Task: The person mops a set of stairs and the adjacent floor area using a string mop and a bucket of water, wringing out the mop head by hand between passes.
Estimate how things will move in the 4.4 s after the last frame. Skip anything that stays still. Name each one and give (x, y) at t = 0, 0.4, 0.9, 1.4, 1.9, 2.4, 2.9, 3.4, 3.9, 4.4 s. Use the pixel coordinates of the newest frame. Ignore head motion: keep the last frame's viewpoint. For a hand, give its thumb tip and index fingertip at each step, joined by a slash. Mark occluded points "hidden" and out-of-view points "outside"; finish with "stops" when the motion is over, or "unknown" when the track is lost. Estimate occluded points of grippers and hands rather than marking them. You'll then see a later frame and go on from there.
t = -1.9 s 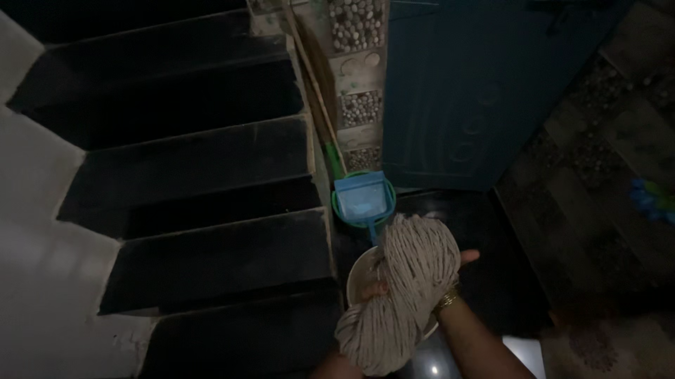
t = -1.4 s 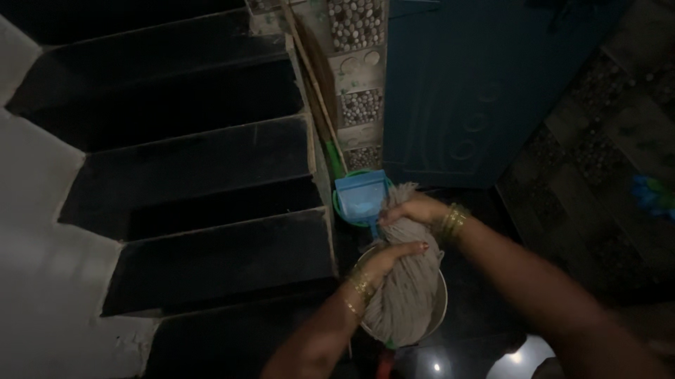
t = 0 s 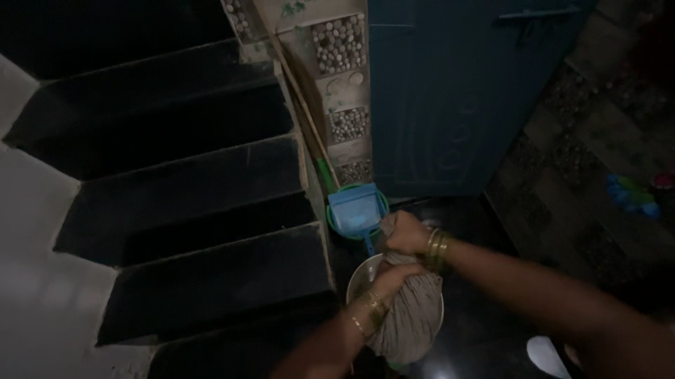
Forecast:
string mop with red handle: (409, 314) (408, 326) (406, 303) (398, 308) (399, 310) (400, 274) (395, 264) (386, 243) (387, 216) (389, 233)
left hand: (422, 266)/(426, 262) (416, 268)/(410, 265) (418, 270)/(429, 271) (412, 272)/(402, 262) (408, 267)/(404, 264) (409, 242)/(372, 234) (404, 290)/(392, 245) (414, 257)/(397, 239) (396, 221)/(381, 204) (403, 256)/(393, 225)
right hand: (383, 244)/(386, 236) (387, 250)/(394, 245) (405, 233)/(371, 203) (369, 227)/(360, 223) (372, 229)/(380, 225) (415, 237)/(383, 224) (384, 243)/(368, 193) (367, 228)/(396, 194) (405, 234)/(390, 225) (378, 221)/(393, 200)

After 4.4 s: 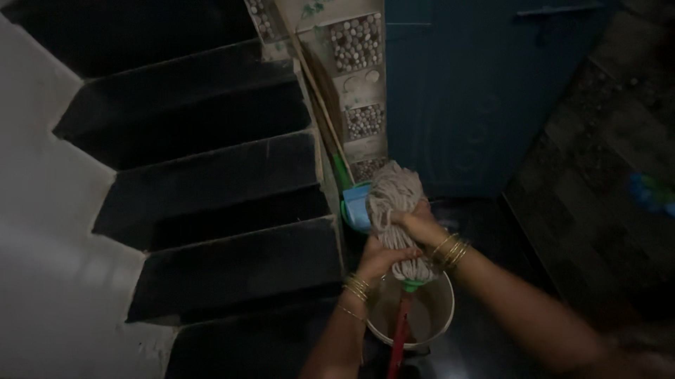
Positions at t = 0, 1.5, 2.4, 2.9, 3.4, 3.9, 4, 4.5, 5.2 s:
string mop with red handle: (399, 226) (395, 252) (417, 237) (414, 255) (391, 224) (383, 206) (380, 200) (360, 190) (371, 187)
left hand: (412, 249)/(402, 219) (408, 258)/(410, 260) (431, 268)/(437, 261) (429, 265)/(434, 265) (380, 171)/(392, 177) (386, 233)/(359, 226) (386, 238)/(388, 250) (334, 246)/(366, 221) (358, 221)/(354, 208)
right hand: (388, 214)/(403, 195) (394, 226)/(395, 231) (404, 208)/(392, 208) (393, 229)/(392, 218) (431, 220)/(388, 219) (424, 178)/(381, 180) (422, 168)/(376, 175) (410, 143)/(354, 165) (395, 149)/(373, 163)

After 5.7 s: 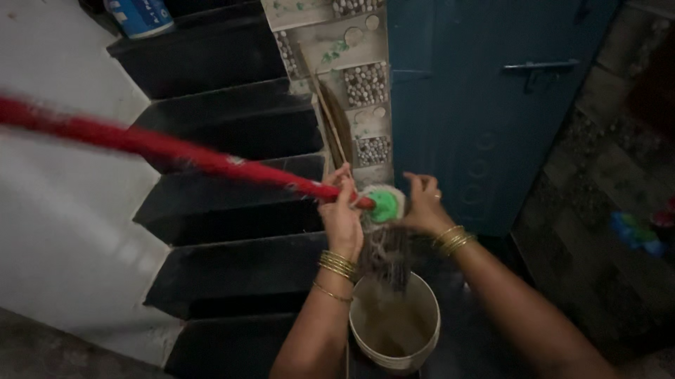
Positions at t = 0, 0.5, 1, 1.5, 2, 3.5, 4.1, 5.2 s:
string mop with red handle: (364, 202) (366, 251) (310, 263) (327, 276) (317, 277) (327, 279) (350, 275) (357, 266)
left hand: (348, 180)/(346, 167) (374, 144)/(346, 123) (300, 122)/(283, 113) (300, 132)/(300, 142) (300, 145)/(301, 156) (293, 110)/(293, 127) (363, 92)/(363, 104) (368, 109)/(370, 114)
right hand: (390, 224)/(406, 178) (347, 214)/(344, 197) (287, 162)/(293, 125) (290, 167)/(285, 161) (295, 165)/(289, 165) (299, 182)/(299, 177) (351, 166)/(351, 162) (361, 176)/(360, 176)

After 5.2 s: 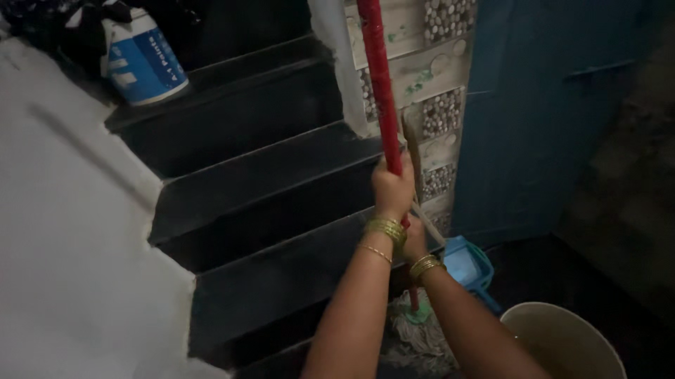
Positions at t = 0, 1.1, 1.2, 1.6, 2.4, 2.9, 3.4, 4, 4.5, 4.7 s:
string mop with red handle: (418, 316) (403, 324) (400, 321) (319, 327) (229, 297) (241, 295) (337, 264) (371, 241) (317, 267) (247, 290)
left hand: (407, 155)/(407, 160) (377, 221)/(347, 210) (368, 217)/(332, 189) (271, 132)/(215, 86) (161, 211)/(160, 210) (138, 225)/(123, 215) (251, 196)/(238, 183) (318, 172)/(298, 161) (275, 202)/(265, 193) (236, 229)/(224, 221)
right hand: (394, 219)/(391, 219) (375, 267)/(370, 257) (371, 255)/(372, 246) (259, 211)/(258, 189) (174, 311)/(176, 297) (183, 297)/(192, 291) (305, 254)/(308, 247) (348, 231)/(353, 228) (246, 269)/(251, 259) (193, 323)/(196, 308)

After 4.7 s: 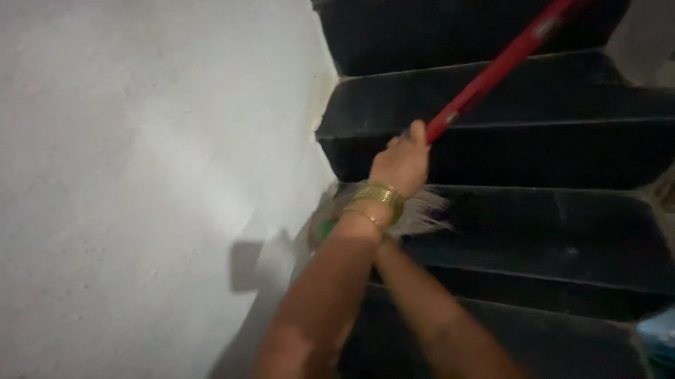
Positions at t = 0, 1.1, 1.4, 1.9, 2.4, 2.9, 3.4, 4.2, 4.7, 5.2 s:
string mop with red handle: (406, 211) (525, 247) (563, 231) (558, 226) (510, 237) (387, 238) (400, 246) (571, 307) (540, 319) (383, 296)
left hand: (429, 146)/(420, 134) (620, 131)/(586, 107) (630, 130)/(590, 105) (585, 127)/(544, 105) (504, 150)/(474, 110) (354, 161)/(327, 144) (400, 164)/(361, 142) (637, 222)/(605, 190) (586, 230)/(571, 189) (394, 217)/(387, 181)
right hand: (344, 218)/(347, 207) (554, 216)/(558, 218) (587, 195)/(596, 187) (578, 216)/(585, 217) (448, 214)/(454, 227) (329, 233)/(330, 224) (401, 236)/(411, 239) (562, 285)/(570, 274) (494, 251)/(494, 248) (341, 254)/(340, 246)

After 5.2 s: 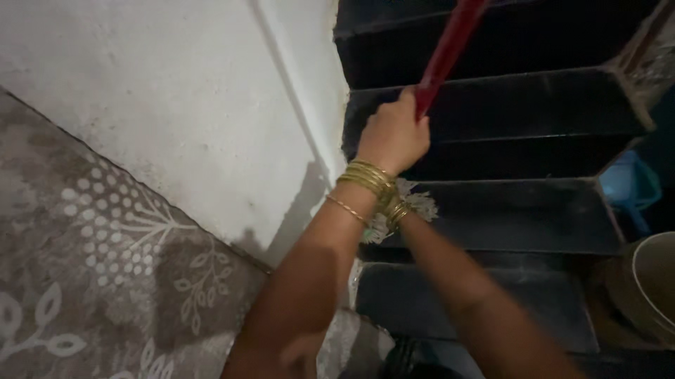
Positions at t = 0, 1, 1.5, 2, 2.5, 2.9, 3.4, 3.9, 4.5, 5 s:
string mop with red handle: (406, 205) (549, 223) (582, 224) (414, 251) (394, 292) (418, 281) (499, 276) (521, 272) (535, 281) (481, 276)
left hand: (425, 118)/(418, 86) (603, 148)/(598, 135) (557, 143)/(542, 127) (456, 113)/(421, 93) (409, 135)/(407, 132) (465, 118)/(469, 122) (587, 175)/(589, 177) (591, 162)/(592, 177) (566, 157)/(569, 179) (447, 176)/(450, 199)
right hand: (360, 179)/(358, 173) (559, 193)/(571, 193) (511, 187)/(517, 194) (366, 205)/(359, 195) (349, 234)/(344, 224) (395, 224)/(403, 223) (508, 235)/(513, 238) (516, 239)/(521, 246) (512, 242)/(518, 243) (397, 250)/(405, 250)

